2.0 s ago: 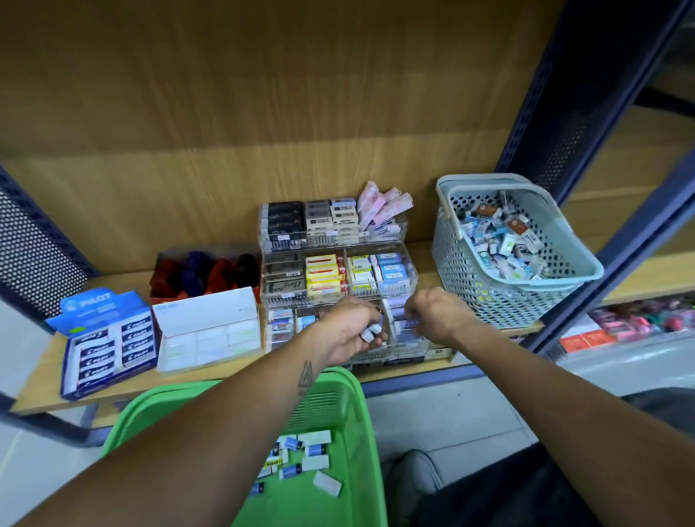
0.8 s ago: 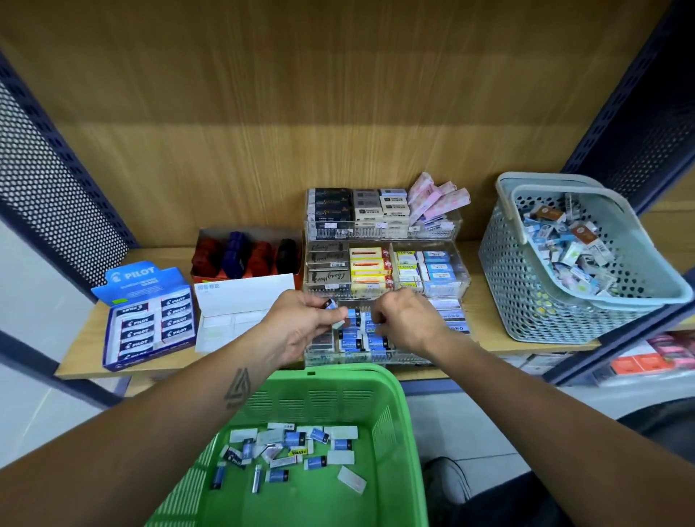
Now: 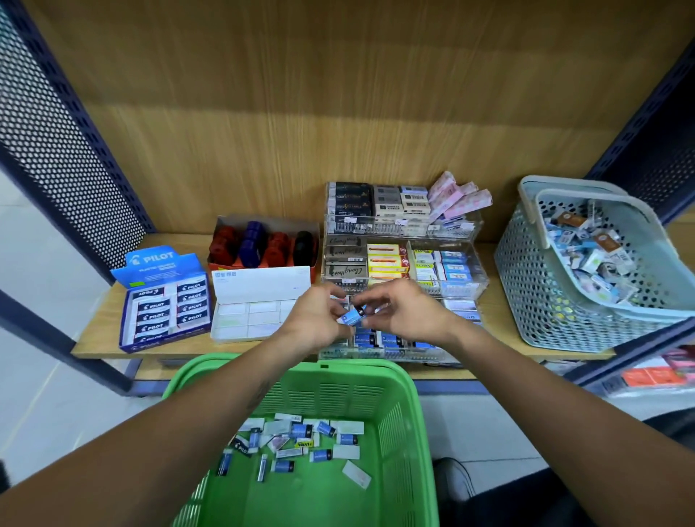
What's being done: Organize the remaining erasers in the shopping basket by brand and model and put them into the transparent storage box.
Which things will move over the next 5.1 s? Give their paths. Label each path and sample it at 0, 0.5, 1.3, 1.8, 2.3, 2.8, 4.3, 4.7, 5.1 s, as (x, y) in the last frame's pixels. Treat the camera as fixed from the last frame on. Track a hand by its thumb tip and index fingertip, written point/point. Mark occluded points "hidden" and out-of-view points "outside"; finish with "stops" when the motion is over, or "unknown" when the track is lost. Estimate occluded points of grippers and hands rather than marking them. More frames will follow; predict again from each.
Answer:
bunch of small blue and white erasers: (274, 437) (274, 437) (274, 437) (278, 444) (277, 450) (265, 449) (282, 445) (266, 427) (254, 423)
blue-sleeved eraser: (351, 316) (379, 327) hidden hidden hidden hidden hidden hidden hidden
white eraser with pale sleeve: hidden hidden hidden hidden hidden hidden (281, 404) (259, 392) (259, 386)
navy and white Pilot eraser: hidden hidden hidden hidden hidden hidden hidden (299, 429) (285, 437)
left hand: (349, 335)/(344, 301) (341, 339)/(346, 338) (266, 430)/(273, 425) (261, 488)/(238, 417) (272, 470)/(244, 426) (265, 471)/(260, 442) (293, 429)/(295, 413) (274, 421)/(277, 404) (269, 414)/(265, 392)
right hand: (371, 321)/(355, 306) (378, 339)/(374, 333) (336, 437)/(323, 436) (304, 469)/(297, 418) (285, 470)/(287, 422) (263, 487)/(273, 432) (296, 445)/(296, 400) (315, 418)/(299, 397) (312, 410)/(303, 389)

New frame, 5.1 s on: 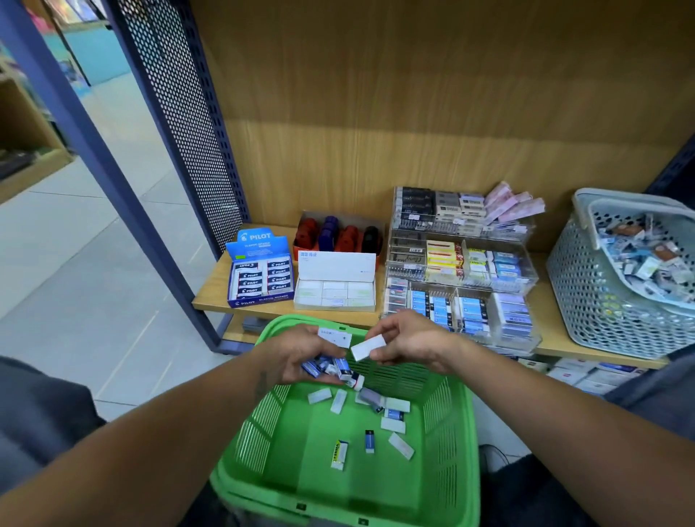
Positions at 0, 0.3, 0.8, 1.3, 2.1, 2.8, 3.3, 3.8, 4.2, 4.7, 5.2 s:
bunch of small blue and white erasers: (327, 367) (323, 313) (318, 316) (298, 298) (271, 275) (273, 279) (322, 277) (401, 295) (426, 303) (426, 293) (401, 285)
plain white eraser: (368, 348) (358, 374) (318, 428) stops
white eraser with pale sleeve: (335, 337) (333, 285) (329, 289) (348, 285) (341, 287) (328, 275) (376, 273) (504, 294) (518, 302) hidden hidden
navy and white Pilot eraser: (352, 379) (349, 329) (346, 333) (324, 308) (291, 276) (296, 281) (343, 281) (418, 303) (444, 312) (447, 296) (435, 284)
left hand: (343, 356)/(337, 345) (340, 308)/(344, 296) (333, 313)/(339, 299) (313, 292)/(319, 284) (283, 266)/(284, 259) (288, 270)/(288, 262) (335, 267)/(337, 259) (414, 288)/(416, 276) (439, 295)/(443, 283) (442, 288)/(443, 273) (419, 285)/(419, 265)
right hand: (376, 358)/(370, 342) (383, 310)/(377, 302) (338, 298)/(334, 282) (360, 275)/(353, 266) (343, 293)/(345, 279) (340, 275)/(330, 277) (385, 268)/(382, 265) (521, 289)/(518, 295) (536, 298)/(536, 299) (518, 292)/(507, 286) (442, 295)/(433, 277)

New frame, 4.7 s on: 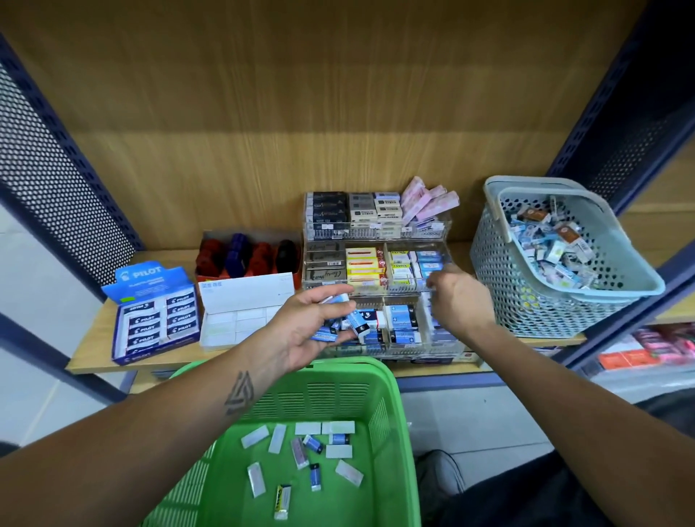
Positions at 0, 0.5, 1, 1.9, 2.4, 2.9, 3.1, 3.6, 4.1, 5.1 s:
bunch of small blue and white erasers: (338, 324) (311, 316) (312, 329) (308, 319) (300, 327) (294, 328) (295, 329) (300, 327) (298, 324) (296, 329)
navy and white Pilot eraser: (365, 318) (352, 306) (334, 313) (319, 291) (311, 296) stops
blue-sleeved eraser: hidden hidden hidden (338, 314) (377, 315) (360, 336) hidden hidden hidden hidden
blue-sleeved eraser: hidden hidden hidden hidden hidden hidden hidden (315, 324) (334, 304) (366, 325)
left hand: (358, 311)/(358, 292) (334, 310)/(332, 286) (338, 329)/(336, 305) (329, 311)/(321, 299) (316, 303)/(311, 300) (311, 303)/(308, 301) (310, 303)/(311, 305) (312, 295)/(320, 299) (305, 293)/(310, 294) (310, 300)/(312, 303)
right hand: (442, 295)/(431, 290) (361, 317)/(350, 297) (338, 309)/(332, 286) (342, 334)/(338, 319) (388, 316)/(382, 319) (373, 327)/(365, 328) (368, 333)/(356, 337) (327, 322)/(320, 311) (333, 313)/(339, 289) (382, 321)/(370, 317)

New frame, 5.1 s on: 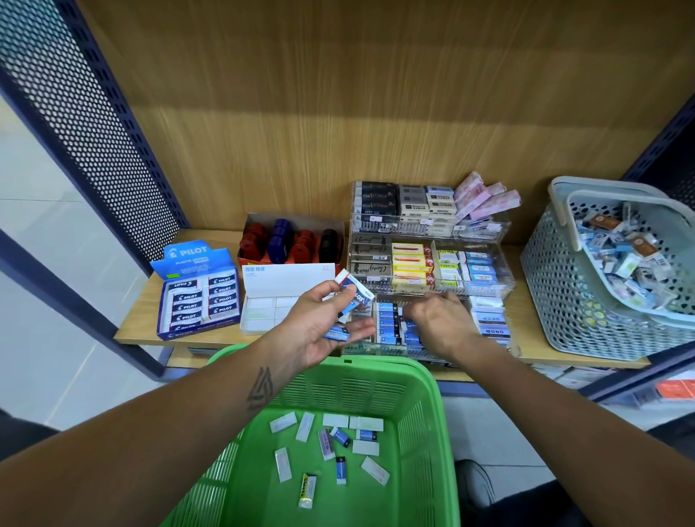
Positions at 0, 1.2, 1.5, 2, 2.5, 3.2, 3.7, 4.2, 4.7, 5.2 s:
blue-sleeved eraser: (408, 325) hidden hidden hidden (400, 337) (403, 338) (399, 338) (400, 337) hidden hidden
right hand: (427, 323)/(413, 317) (393, 341)/(390, 334) (395, 342)/(394, 333) (402, 338)/(391, 335) (410, 327)/(410, 334) (401, 325)/(412, 328) (404, 324)/(410, 321) (415, 331)/(412, 327) (405, 341)/(408, 335) (379, 341)/(395, 328)

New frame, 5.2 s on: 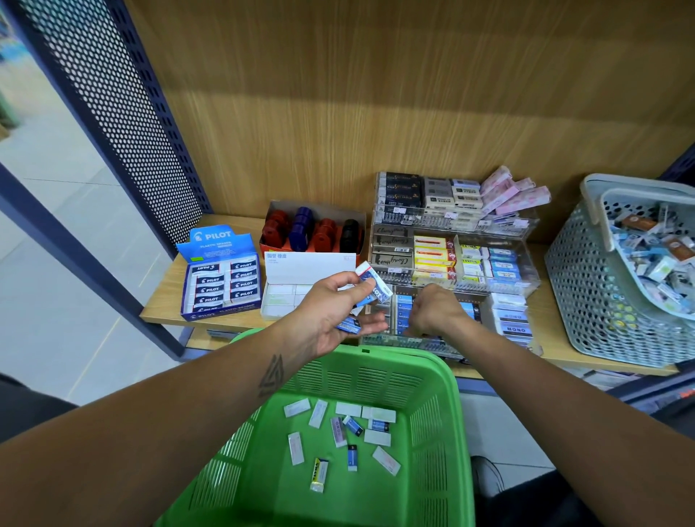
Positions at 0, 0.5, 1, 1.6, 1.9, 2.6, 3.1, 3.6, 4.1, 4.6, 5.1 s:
bunch of small blue and white erasers: (353, 316) (356, 326) (354, 324) (361, 324) (389, 330) (395, 332) (390, 336) (391, 337) (381, 334) (366, 333) (357, 336)
navy and white Pilot eraser: (374, 281) (375, 295) (374, 280) (381, 292) (410, 301) (417, 300) (413, 304) (414, 306) (405, 295) (387, 288) (387, 306)
light blue sleeved eraser: hidden (369, 311) (384, 304) (402, 282) (435, 276) (468, 322) (465, 322) hidden hidden hidden hidden
slim white eraser: hidden hidden hidden hidden hidden hidden hidden hidden (388, 316) (412, 297) (413, 292)
left hand: (376, 287)/(375, 290) (379, 295)/(378, 297) (373, 281)/(369, 290) (387, 292)/(384, 296) (412, 301)/(409, 304) (420, 301)/(418, 305) (415, 304)/(412, 309) (416, 305)/(414, 310) (408, 291)/(410, 298) (390, 288)/(393, 295) (387, 306)/(380, 306)
right hand: (398, 333)/(414, 321) (393, 313)/(379, 285) (388, 325)/(387, 299) (404, 288)/(399, 269) (438, 279)/(436, 261) (477, 322)/(466, 322) (479, 324)/(473, 319) (468, 332)/(460, 329) (414, 331)/(390, 302) (430, 301)/(417, 286) (408, 273)/(404, 270)

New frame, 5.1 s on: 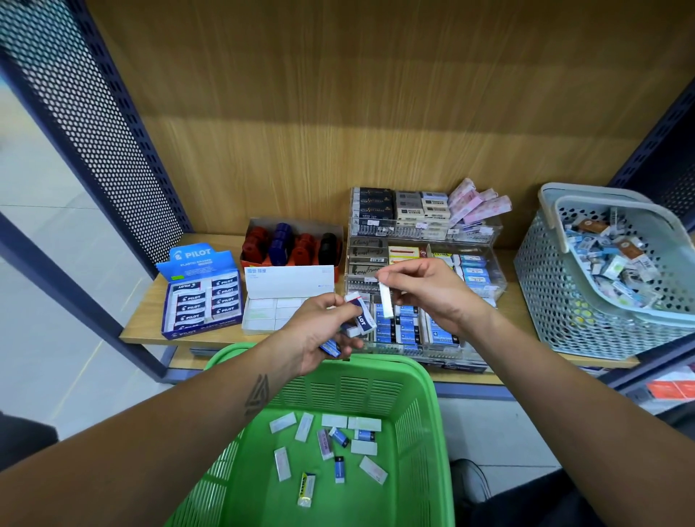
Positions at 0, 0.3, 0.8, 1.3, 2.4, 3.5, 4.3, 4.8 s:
bunch of small blue and white erasers: (335, 343) (330, 343) (201, 320) hidden (148, 362) (153, 357) (223, 315) (331, 316)
navy and white Pilot eraser: (362, 313) (362, 312) (264, 282) (215, 293) (214, 303) hidden hidden hidden
slim white eraser: (386, 299) (359, 325) hidden hidden hidden hidden hidden hidden
left hand: (362, 313)/(355, 313) (354, 296)/(358, 307) (225, 295)/(225, 298) (153, 340)/(176, 320) (163, 349)/(178, 326) (169, 345)/(179, 327) (234, 327)/(255, 282) (347, 321)/(354, 306)
right hand: (380, 281)/(377, 279) (347, 291)/(353, 292) (261, 304)/(263, 280) (231, 299)/(215, 297) (220, 313)/(214, 306) (201, 284)/(192, 284) (264, 320)/(250, 297) (353, 334)/(338, 298)

